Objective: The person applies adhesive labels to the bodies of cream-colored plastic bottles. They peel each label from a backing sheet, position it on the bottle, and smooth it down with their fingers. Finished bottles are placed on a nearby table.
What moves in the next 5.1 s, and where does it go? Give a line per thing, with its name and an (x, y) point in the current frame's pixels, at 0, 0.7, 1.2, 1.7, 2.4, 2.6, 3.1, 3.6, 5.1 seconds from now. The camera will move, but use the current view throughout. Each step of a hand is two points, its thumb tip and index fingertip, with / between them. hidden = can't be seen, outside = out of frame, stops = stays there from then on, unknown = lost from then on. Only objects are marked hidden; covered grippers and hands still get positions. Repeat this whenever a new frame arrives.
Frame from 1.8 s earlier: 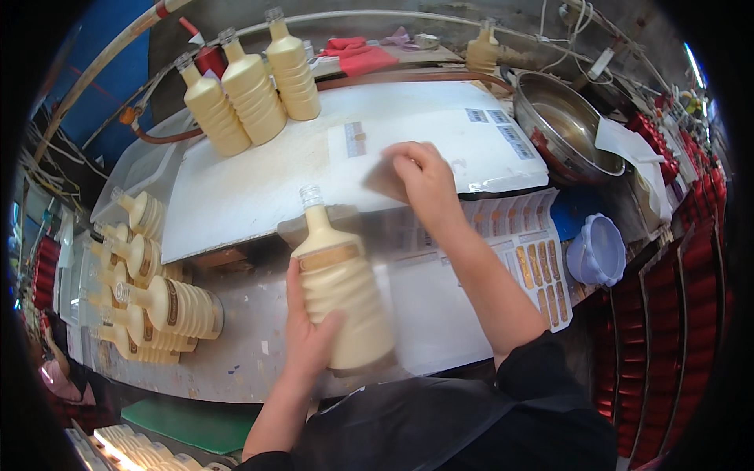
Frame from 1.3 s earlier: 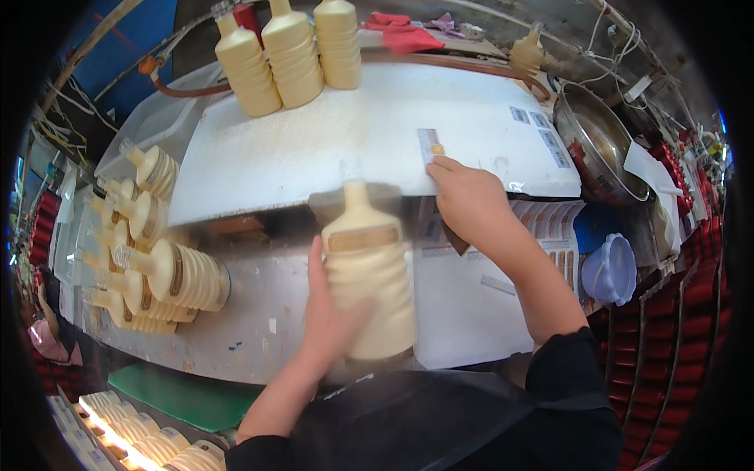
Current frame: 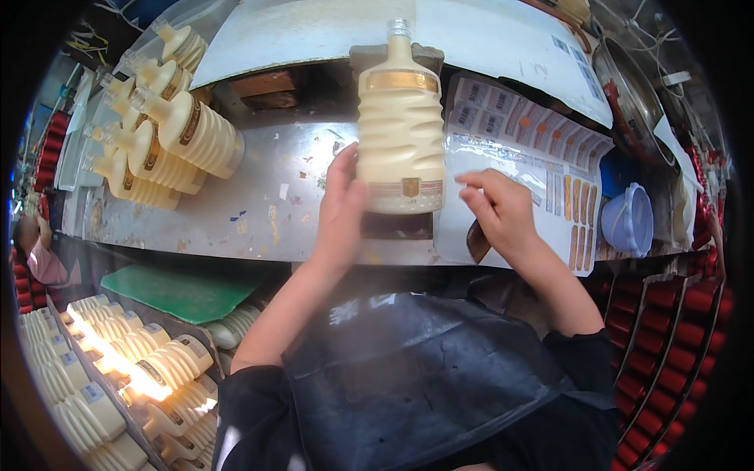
brown flat scraper: (478, 239) (453, 245) (453, 249) (477, 242) (479, 258) (474, 261) (458, 249) (456, 249) (446, 191)
striped label with gold emblem: (405, 188) (405, 188) (405, 186) (413, 187) (393, 181) (391, 180) (404, 184) stops
left hand: (372, 187)/(353, 148) (376, 182)/(358, 146) (374, 189)/(357, 147) (400, 215)/(361, 152) (384, 205)/(356, 155) (384, 203)/(357, 156) (368, 193)/(355, 156) (373, 186)/(358, 154) (368, 177)/(357, 154)
right hand: (461, 192)/(454, 176) (430, 182)/(431, 166) (430, 187)/(429, 167) (466, 173)/(447, 172) (467, 205)/(441, 177) (466, 205)/(440, 173) (439, 184)/(430, 169) (431, 186)/(429, 166) (440, 188)/(450, 165)

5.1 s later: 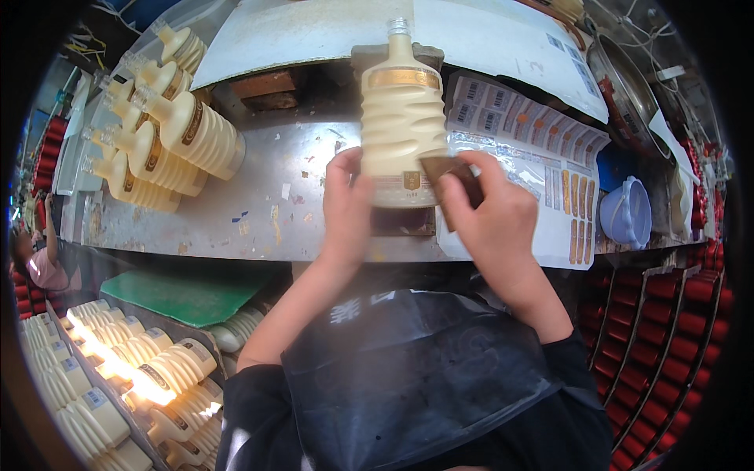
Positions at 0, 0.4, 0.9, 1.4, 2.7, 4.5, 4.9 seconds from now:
cream ribbed bottle: (403, 128) (401, 129) (401, 129) (414, 128) (405, 129) (385, 130) (385, 132)
brown flat scraper: (449, 186) (457, 205) (458, 210) (442, 214) (442, 210) (522, 246) (504, 292)
striped label with gold emblem: (409, 181) (409, 183) (409, 183) (431, 179) (410, 180) hidden hidden
narrow silver label strip: (526, 186) (526, 186) (526, 186) (526, 186) (526, 186) (517, 187) (512, 214)
left hand: (371, 174)/(359, 153) (377, 173)/(356, 147) (396, 210)/(361, 154) (415, 206)/(388, 157) (403, 207)/(378, 160) (380, 198)/(384, 151) (380, 199)/(381, 150)
right hand: (442, 184)/(452, 161) (460, 191)/(465, 181) (459, 197)/(463, 179) (449, 196)/(455, 181) (449, 194)/(452, 179) (533, 211)/(531, 200) (523, 256)/(530, 231)

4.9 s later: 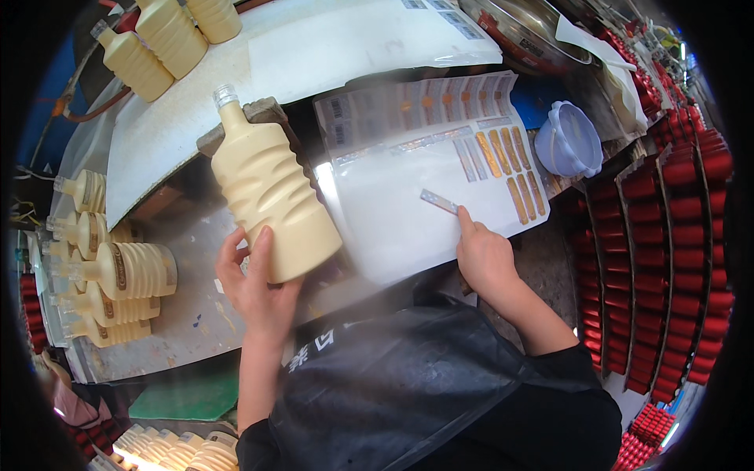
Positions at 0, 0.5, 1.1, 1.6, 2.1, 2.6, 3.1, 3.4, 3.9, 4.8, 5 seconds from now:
brown flat scraper: (464, 283) (464, 287) (464, 292) (366, 207) (332, 163) (338, 155) (340, 188) (337, 187) (341, 187) (346, 173) (344, 184)
narrow silver label strip: (441, 203) (450, 212) (444, 243) (233, 185) (244, 156) (246, 159) (250, 157) (249, 156) (253, 157) (265, 153) (261, 154)
left hand: (295, 261)/(265, 227) (305, 268)/(267, 234) (321, 277)/(298, 248) (238, 191)/(227, 184) (238, 163)/(231, 154) (233, 164)/(232, 155) (235, 164)/(233, 154) (230, 164)/(233, 154) (237, 163)/(235, 153) (281, 188)/(237, 166) (283, 189)/(239, 166)
right hand: (469, 240)/(466, 211) (446, 239)/(435, 215) (443, 258)/(444, 255) (302, 160)/(281, 165) (307, 136)/(284, 138) (316, 126)/(289, 131) (287, 136)/(291, 131) (284, 129)/(289, 129) (286, 139)/(294, 132) (299, 120)/(296, 129) (300, 130)/(292, 134)

